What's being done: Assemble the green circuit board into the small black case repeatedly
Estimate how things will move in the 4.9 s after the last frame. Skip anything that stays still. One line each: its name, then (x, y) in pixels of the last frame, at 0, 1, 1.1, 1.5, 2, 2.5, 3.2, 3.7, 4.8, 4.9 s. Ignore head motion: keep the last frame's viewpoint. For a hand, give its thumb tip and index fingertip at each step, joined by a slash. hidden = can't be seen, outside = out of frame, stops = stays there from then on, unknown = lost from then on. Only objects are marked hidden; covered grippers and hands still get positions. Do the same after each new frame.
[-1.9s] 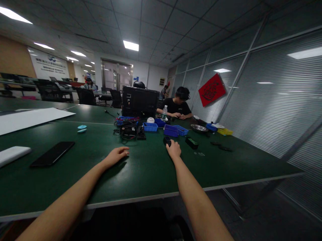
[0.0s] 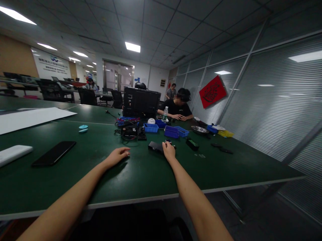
small black case: (156, 147) (150, 154) (150, 155) (149, 154) stops
green circuit board: (173, 146) (169, 145) (168, 145) (163, 146) (161, 146) (160, 147) (160, 143) (149, 144) (147, 151) (147, 151)
left hand: (130, 153)/(131, 150) (148, 152)/(146, 145) (148, 153)/(147, 147) (145, 155)/(144, 146) (145, 157)/(144, 148) (145, 158)/(144, 149) (143, 156)/(140, 148) stops
right hand: (163, 143)/(163, 146) (172, 142)/(173, 143) (172, 144)/(174, 147) (164, 146)/(167, 144) (163, 147)/(165, 146) (159, 152)/(161, 145) (163, 147)/(164, 143) (154, 149)/(154, 143) (152, 151)/(152, 145) (151, 153)/(151, 147)

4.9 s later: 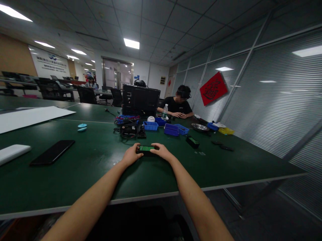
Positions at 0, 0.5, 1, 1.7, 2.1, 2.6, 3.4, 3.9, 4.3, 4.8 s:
small black case: (146, 153) (161, 145) (156, 145) (154, 145) (150, 146) (147, 148) (132, 144) (83, 141) (80, 141) (109, 142)
green circuit board: (146, 149) (161, 142) (156, 145) hidden hidden hidden hidden hidden hidden hidden
left hand: (142, 155)/(140, 145) (142, 154)/(140, 145) (142, 154)/(140, 146) (142, 154)/(141, 146) (141, 154)/(141, 146) (143, 149)/(140, 143) (130, 149)/(128, 142) (86, 143)/(75, 139) (84, 141)/(72, 142) (112, 143)/(103, 142)
right hand: (151, 151)/(151, 145) (164, 142)/(165, 144) (159, 149)/(160, 144) (157, 150)/(157, 144) (150, 152)/(151, 142) (154, 144)/(150, 147) (154, 148)/(153, 148) stops

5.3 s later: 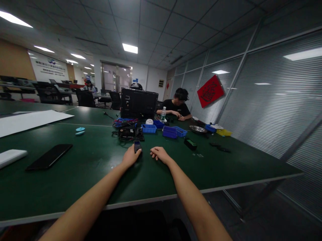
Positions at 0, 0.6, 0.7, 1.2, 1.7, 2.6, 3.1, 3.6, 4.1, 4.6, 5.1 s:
small black case: (123, 146) (144, 147) (145, 146) (158, 144) (167, 141) (166, 146) (168, 145) (168, 145) (168, 145) (165, 144) (151, 148)
green circuit board: hidden hidden hidden hidden (159, 146) (159, 146) (159, 145) (152, 147) (151, 148) (148, 155) (153, 158)
right hand: (151, 150)/(150, 151) (143, 153)/(144, 145) (147, 151)/(148, 144) (157, 148)/(162, 146) (170, 141)/(171, 145) (172, 143)/(173, 145) (159, 146)/(164, 148) (155, 147)/(160, 146) (152, 153)/(156, 147) (159, 143)/(161, 143) (156, 148)/(156, 144)

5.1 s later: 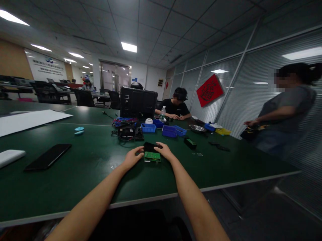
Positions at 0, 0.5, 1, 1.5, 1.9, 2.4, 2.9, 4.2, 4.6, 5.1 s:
small black case: (150, 147) (145, 148) (145, 149) (148, 153) (148, 154) (147, 155) (157, 147) (158, 144) (153, 146) (151, 148)
green circuit board: (152, 157) (151, 157) (152, 156) (149, 143) (148, 148) (146, 152) (158, 144) hidden hidden hidden
left hand: (142, 154)/(144, 147) (144, 152)/(142, 145) (139, 152)/(139, 151) (142, 155)/(141, 143) (143, 156)/(140, 142) (143, 155)/(141, 142) (142, 155)/(139, 144) (141, 155)/(141, 146) (141, 155)/(141, 146) (142, 151)/(139, 144)
right hand: (156, 147)/(156, 143) (155, 159)/(151, 152) (157, 159)/(154, 154) (153, 148)/(152, 140) (151, 152)/(150, 145) (151, 152)/(150, 145) (158, 149)/(162, 145) (159, 150)/(162, 144) (154, 146)/(157, 144) (153, 147)/(152, 144)

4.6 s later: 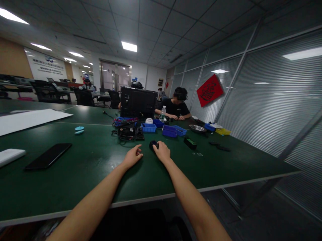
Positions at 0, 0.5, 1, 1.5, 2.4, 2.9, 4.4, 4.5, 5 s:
small black case: (154, 146) (151, 148) (142, 153) (129, 147) (84, 144) stops
left hand: (142, 155)/(142, 146) (142, 151)/(140, 144) (146, 157)/(145, 149) (133, 152)/(132, 146) (91, 146)/(82, 140) (88, 147)/(79, 142) (89, 146)/(77, 143) stops
right hand: (154, 146)/(157, 144) (153, 147)/(153, 144) (149, 150)/(145, 148) (152, 150)/(150, 148) stops

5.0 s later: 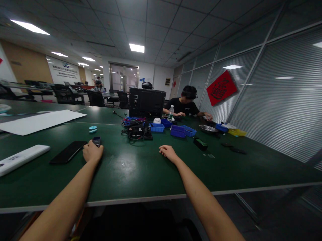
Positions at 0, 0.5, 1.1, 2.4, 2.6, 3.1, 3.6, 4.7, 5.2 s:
small black case: (96, 141) (100, 141) (113, 143) (153, 149) (152, 148) (154, 146) (168, 143) (170, 143) (171, 143)
left hand: (102, 145)/(91, 141) (105, 144)/(95, 141) (114, 145)/(109, 140) (151, 158)/(151, 144) (146, 156)/(147, 143) (143, 152)/(141, 142) (143, 152)/(142, 143) (143, 152)/(143, 144) (143, 153)/(144, 145)
right hand: (161, 150)/(159, 149) (161, 150)/(159, 149) (161, 150)/(159, 149) (162, 147)/(160, 146) (157, 147)/(157, 142) (156, 151)/(158, 141) (169, 148)/(173, 143) (170, 146)/(176, 145) (170, 147)/(176, 146)

